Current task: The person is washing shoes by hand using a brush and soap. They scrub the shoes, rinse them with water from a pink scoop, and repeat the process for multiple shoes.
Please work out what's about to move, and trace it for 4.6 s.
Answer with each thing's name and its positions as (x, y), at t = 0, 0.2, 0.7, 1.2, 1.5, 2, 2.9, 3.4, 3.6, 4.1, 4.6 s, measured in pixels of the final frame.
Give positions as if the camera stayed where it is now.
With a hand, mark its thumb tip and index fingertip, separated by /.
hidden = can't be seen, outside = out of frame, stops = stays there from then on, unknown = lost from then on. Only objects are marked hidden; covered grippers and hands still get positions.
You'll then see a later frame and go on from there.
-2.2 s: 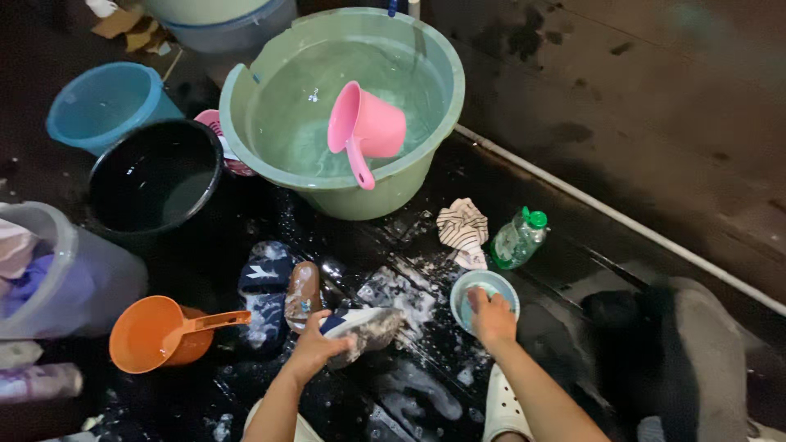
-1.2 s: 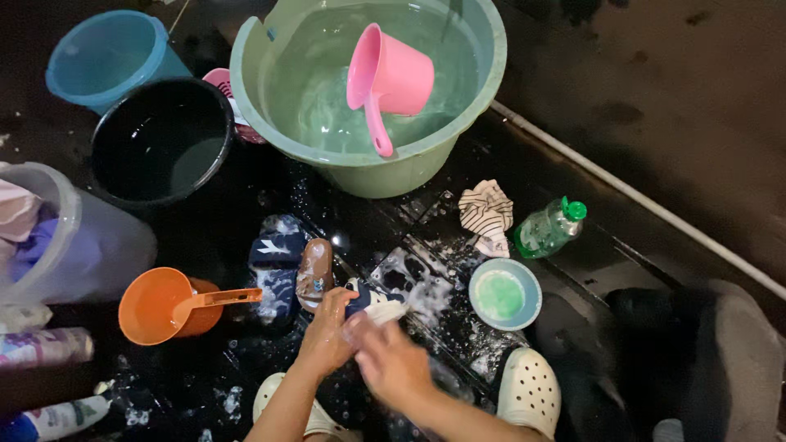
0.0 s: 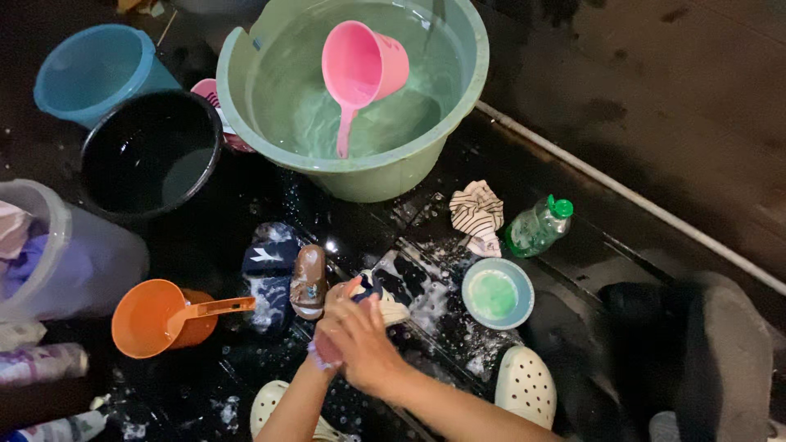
small navy and white sneaker: (381, 302) (368, 301) (371, 301) (366, 301) (364, 301) (368, 302) (356, 303) (363, 300) (375, 303) (371, 301) (354, 309)
pink scrub brush with purple bristles: (324, 350) (400, 309) (400, 306) (391, 305) (385, 305) (398, 305) (368, 304) (366, 309) (399, 309) (394, 306) (385, 306)
left hand: (372, 306)/(360, 273) (366, 323)/(351, 276) (364, 326)/(356, 277) (364, 323)/(349, 279) (363, 324)/(347, 279) (360, 324)/(345, 279) (363, 322)/(343, 277) (376, 325)/(356, 276) (374, 322)/(360, 274) (372, 322)/(356, 275) (352, 336)/(334, 288)
right hand: (350, 355)/(330, 331) (409, 324)/(392, 302) (410, 315)/(399, 286) (398, 311)/(388, 293) (394, 307)/(386, 295) (400, 301)/(395, 296) (380, 316)/(368, 301) (384, 318)/(370, 294) (407, 318)/(396, 295) (401, 315)/(394, 301) (394, 312)/(385, 303)

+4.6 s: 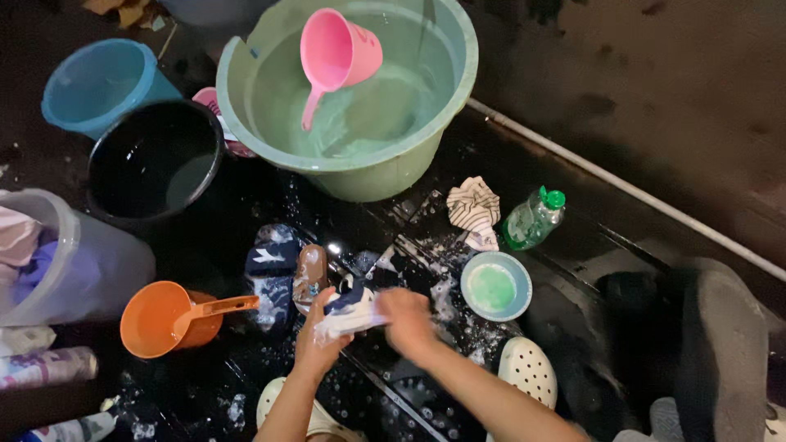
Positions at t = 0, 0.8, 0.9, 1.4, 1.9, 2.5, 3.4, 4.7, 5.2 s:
small navy and white sneaker: (350, 311) (338, 316) (338, 313) (329, 315) (326, 314) (329, 306) (367, 306) (369, 293) (366, 293)
pink scrub brush with purple bristles: (381, 307) (379, 305) (386, 303) (372, 297) (361, 301) (326, 325) (398, 283) (346, 303) (334, 306)
left hand: (349, 337)/(330, 290) (327, 343)/(306, 299) (328, 344)/(307, 299) (315, 344)/(293, 306) (313, 341)/(293, 304) (322, 331)/(306, 295) (345, 325)/(333, 282) (349, 309)/(324, 274) (342, 314)/(311, 279)
right hand: (390, 313)/(381, 304) (383, 306)/(374, 292) (399, 312)/(385, 286) (376, 309)/(366, 299) (368, 305)/(358, 295) (339, 322)/(330, 317) (408, 291)/(412, 267) (356, 313)/(359, 282) (343, 321)/(344, 290)

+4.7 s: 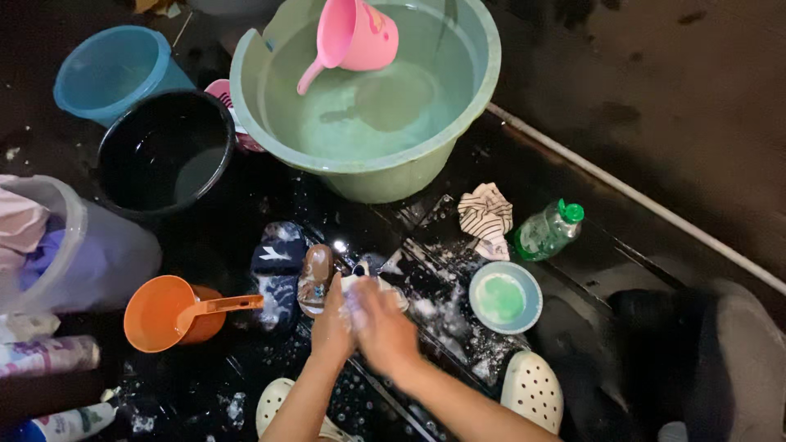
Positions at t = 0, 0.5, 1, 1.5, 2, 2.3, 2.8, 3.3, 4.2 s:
small navy and white sneaker: (378, 295) (376, 295) (374, 298) (378, 301) (377, 299) (360, 310) (359, 311) (361, 311) (375, 298)
pink scrub brush with purple bristles: (355, 306) (343, 309) (342, 313) (334, 311) (339, 312) (393, 291) (397, 293) (412, 294) (444, 296)
left hand: (358, 311)/(333, 275) (350, 315)/(320, 279) (342, 308)/(328, 282) (338, 308)/(333, 284) (346, 326)/(331, 292) (342, 330)/(330, 293) (349, 328)/(329, 298) (349, 332)/(327, 299) (362, 316)/(350, 325)
right hand: (364, 316)/(369, 284) (352, 324)/(353, 292) (349, 332)/(346, 301) (343, 326)/(343, 296) (348, 317)/(349, 285) (391, 296)/(395, 275) (395, 302)/(400, 278) (411, 298)/(419, 278) (402, 338)/(395, 305)

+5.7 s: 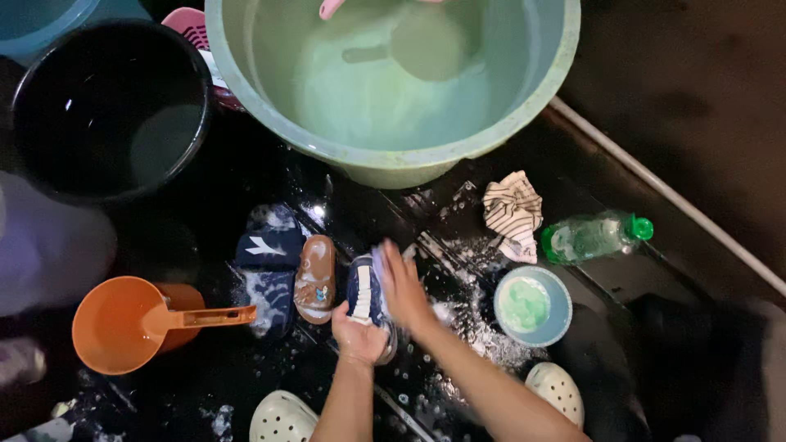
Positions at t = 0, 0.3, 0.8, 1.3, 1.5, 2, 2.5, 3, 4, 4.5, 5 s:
small navy and white sneaker: (367, 297) (368, 299) (372, 302) (376, 302) (374, 302) (380, 298) (393, 307) stops
pink scrub brush with purple bristles: (384, 271) (395, 294) (401, 320) (401, 339) (378, 248) (388, 267) (400, 282) (414, 277) (404, 296) (431, 352) (427, 345)
left hand: (347, 300)/(368, 285) (347, 301)/(369, 285) (348, 302)/(371, 284) (350, 302)/(375, 284) (357, 298)/(380, 282) (367, 296)/(394, 283) (372, 283)/(407, 287) (372, 284)/(407, 286) (360, 286)/(399, 284) stops
right hand: (385, 274)/(376, 245) (396, 297)/(404, 270) (404, 321)/(413, 293) (398, 351)/(403, 313) (371, 260)/(371, 231) (384, 286)/(384, 259) (400, 301)/(398, 276) (411, 295)/(412, 269) (396, 316)/(398, 280) (426, 375)/(420, 337) (427, 368)/(417, 334)

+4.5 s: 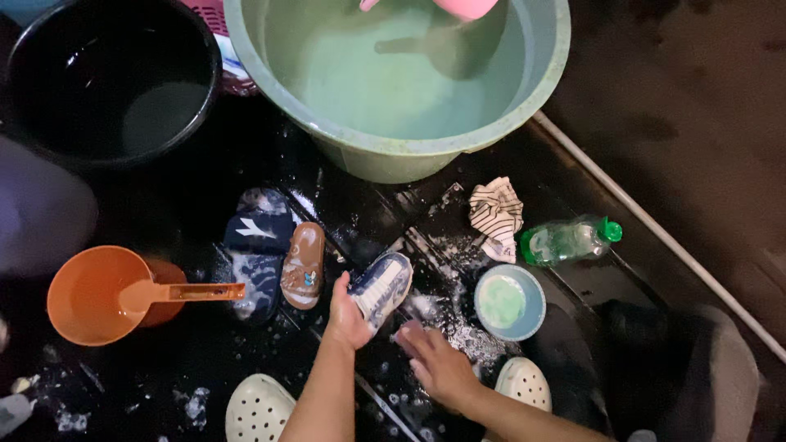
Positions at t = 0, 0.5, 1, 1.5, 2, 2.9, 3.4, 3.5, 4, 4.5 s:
pink scrub brush with purple bristles: (413, 338) (410, 331) (405, 336) (414, 332) (382, 287) (431, 253) stops
left hand: (345, 272)/(389, 273) (346, 274)/(388, 275) (335, 276)/(377, 275) (340, 284)/(377, 282) (358, 281)/(382, 283) (384, 298)/(392, 296) stops
right hand: (409, 358)/(405, 322) (410, 352)/(402, 319) (410, 365)/(401, 327) (416, 362)/(412, 321) (380, 315)/(379, 280) (407, 280)/(417, 259) (399, 284)/(415, 259) (394, 295)/(416, 258) stops

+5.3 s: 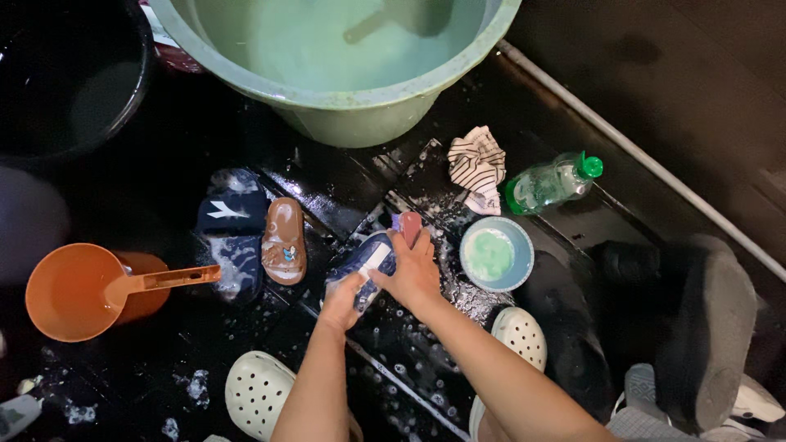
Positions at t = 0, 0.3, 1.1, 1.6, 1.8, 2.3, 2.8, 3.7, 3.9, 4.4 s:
small navy and white sneaker: (365, 269) (366, 269) (363, 278) (369, 271) (380, 277) (384, 280) (380, 284) (408, 280) (376, 288) (412, 276)
pink scrub brush with purple bristles: (408, 227) (409, 228) (387, 245) (445, 247) (484, 261) (432, 254) (423, 278) (306, 274) (386, 281) (306, 271)
left hand: (363, 275)/(371, 271) (360, 279)/(370, 274) (317, 256)/(378, 257) (360, 264)/(379, 262) (400, 301)/(404, 296) (405, 304)/(407, 291) (400, 305)/(395, 287) (404, 299)/(406, 282) stops
right hand: (372, 278)/(391, 232) (372, 276)/(393, 230) (386, 260)/(384, 242) (437, 266)/(439, 242) (477, 273)/(489, 244) (429, 278)/(432, 250) (432, 302)/(415, 283) (326, 298)/(297, 284) (403, 306)/(368, 287) (324, 295)/(293, 280)

